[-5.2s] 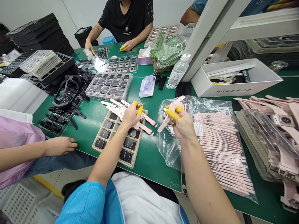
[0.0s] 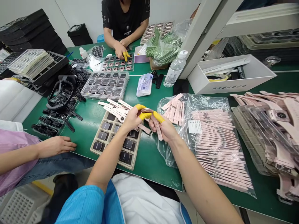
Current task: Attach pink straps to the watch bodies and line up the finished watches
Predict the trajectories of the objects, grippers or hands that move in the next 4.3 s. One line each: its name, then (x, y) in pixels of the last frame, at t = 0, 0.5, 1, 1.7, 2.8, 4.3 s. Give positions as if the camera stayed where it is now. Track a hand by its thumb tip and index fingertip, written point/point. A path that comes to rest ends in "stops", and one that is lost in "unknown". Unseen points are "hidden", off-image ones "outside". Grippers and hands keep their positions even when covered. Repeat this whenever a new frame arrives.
square watch body: (146, 111) (114, 99) (147, 115) (149, 114) (149, 117) (148, 116)
pink perforated strap: (157, 128) (127, 105) (146, 129) (150, 129) stops
pink buckle strap: hidden (143, 128) (152, 126) (153, 121) (154, 122) (150, 122)
left hand: (151, 114)/(148, 111) (117, 94)/(115, 98) (145, 118)/(154, 113) (148, 116)/(156, 111) (148, 119)/(153, 116) (146, 120)/(152, 115)
right hand: (153, 111)/(151, 119) (146, 119)/(149, 124) (147, 117)/(149, 122) (151, 114)/(154, 120) (150, 119)/(156, 122) (149, 118)/(152, 120)

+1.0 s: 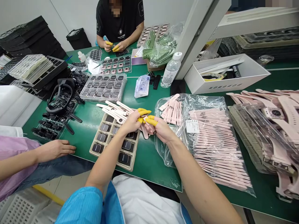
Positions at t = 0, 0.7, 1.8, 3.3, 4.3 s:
pink buckle strap: (150, 127) (151, 121) (152, 123) (148, 122) (143, 119)
left hand: (142, 119)/(151, 114) (145, 117)/(153, 112) (146, 120)/(151, 116) (144, 121)/(149, 116) (142, 116)/(145, 110)
right hand: (144, 118)/(147, 123) (148, 115)/(152, 120) (148, 119)/(153, 123) (146, 119)/(150, 120) (145, 112)/(144, 109)

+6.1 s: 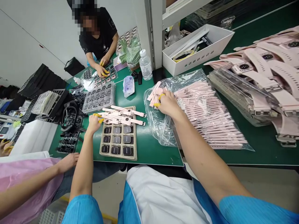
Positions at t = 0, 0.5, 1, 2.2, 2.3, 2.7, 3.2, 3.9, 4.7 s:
pink perforated strap: (102, 114) (100, 122) stops
square watch body: (127, 129) (127, 132) (126, 112) (144, 110) (144, 109) (144, 108) (145, 108) (143, 109) (129, 106)
pink perforated strap: hidden (157, 101) (153, 92) (141, 121) (141, 120) (141, 120) (141, 119) (143, 117) (138, 115)
left hand: (102, 119)/(101, 118) (129, 132)/(128, 130) (125, 115)/(124, 117) (137, 116)/(145, 109) (137, 116)/(145, 108) (138, 116)/(143, 106) (140, 112)/(143, 106) (138, 111)/(143, 108) (127, 105)/(126, 106)
right hand: (156, 106)/(158, 99) (158, 105)/(159, 97) (155, 98)/(157, 95) (132, 116)/(141, 119) (132, 115)/(141, 118) (133, 112)/(142, 117) (132, 113)/(139, 114) (133, 110)/(140, 109) (134, 110)/(138, 116)

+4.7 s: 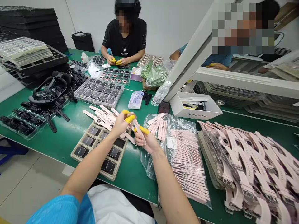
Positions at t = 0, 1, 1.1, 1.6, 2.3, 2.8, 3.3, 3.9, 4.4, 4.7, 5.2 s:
square watch body: (130, 116) (141, 124) (141, 124) (141, 124) (143, 125) (141, 125) (136, 116) (130, 124) (123, 140) stops
pink perforated strap: (139, 131) (133, 139) (134, 139) (135, 138) (136, 138) (136, 140) (134, 128) (109, 121) (106, 131) (107, 133) (108, 129)
pink buckle strap: (140, 141) (142, 134) (143, 134) (144, 130) (144, 132) (144, 132) (141, 123) (134, 128) (128, 145) (129, 148) (130, 151)
left hand: (135, 116)/(131, 116) (132, 127)/(141, 123) (131, 127)/(142, 123) (134, 126)/(143, 122) (137, 128)/(142, 126) (138, 127)/(143, 126) (135, 118)/(134, 112) (119, 124)/(120, 121) (107, 131)/(111, 134) (111, 131)/(113, 134) (104, 138)/(106, 136)
right hand: (138, 125)/(137, 132) (137, 126)/(137, 129) (137, 127)/(137, 130) (139, 126)/(140, 129) (138, 127)/(141, 130) (139, 127)/(141, 131) (139, 124)/(139, 128) (135, 131)/(132, 132) (131, 146)/(131, 146) (130, 150)/(132, 149) (148, 129)/(151, 124)

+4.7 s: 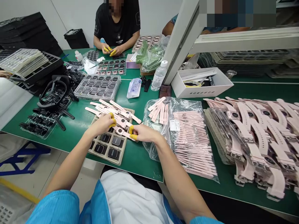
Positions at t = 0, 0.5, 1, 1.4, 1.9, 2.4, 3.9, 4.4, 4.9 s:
square watch body: hidden hidden (106, 127) (122, 109) (136, 115) (137, 114) (137, 115) (134, 110) (108, 97)
pink perforated strap: hidden hidden (157, 111) (153, 118) (141, 124) (140, 124) (140, 124) (141, 126) (120, 108)
left hand: (112, 123)/(115, 125) (107, 130)/(108, 129) (106, 128)/(107, 129) (124, 114)/(124, 109) (133, 118)/(142, 112) (133, 117)/(141, 111) (135, 117)/(141, 114) (135, 113)/(135, 111) (109, 96)/(108, 98)
right hand: (132, 138)/(133, 137) (148, 117)/(151, 111) (154, 114)/(153, 114) (156, 104)/(154, 108) (135, 116)/(136, 119) (136, 115)/(138, 119) (137, 113)/(141, 113) (137, 112)/(138, 119) (131, 119)/(135, 122)

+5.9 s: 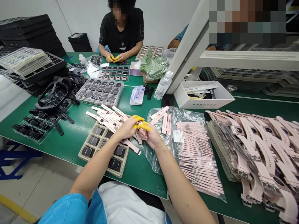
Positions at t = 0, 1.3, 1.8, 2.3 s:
square watch body: (139, 123) (138, 124) (134, 116) (128, 117)
pink perforated strap: (138, 137) (140, 137) (138, 128) (136, 127)
pink buckle strap: (143, 129) (144, 130) (143, 121) (139, 122)
left hand: (134, 126)/(145, 120) (139, 126)/(145, 124) (135, 119)/(136, 110) (130, 120)/(130, 112)

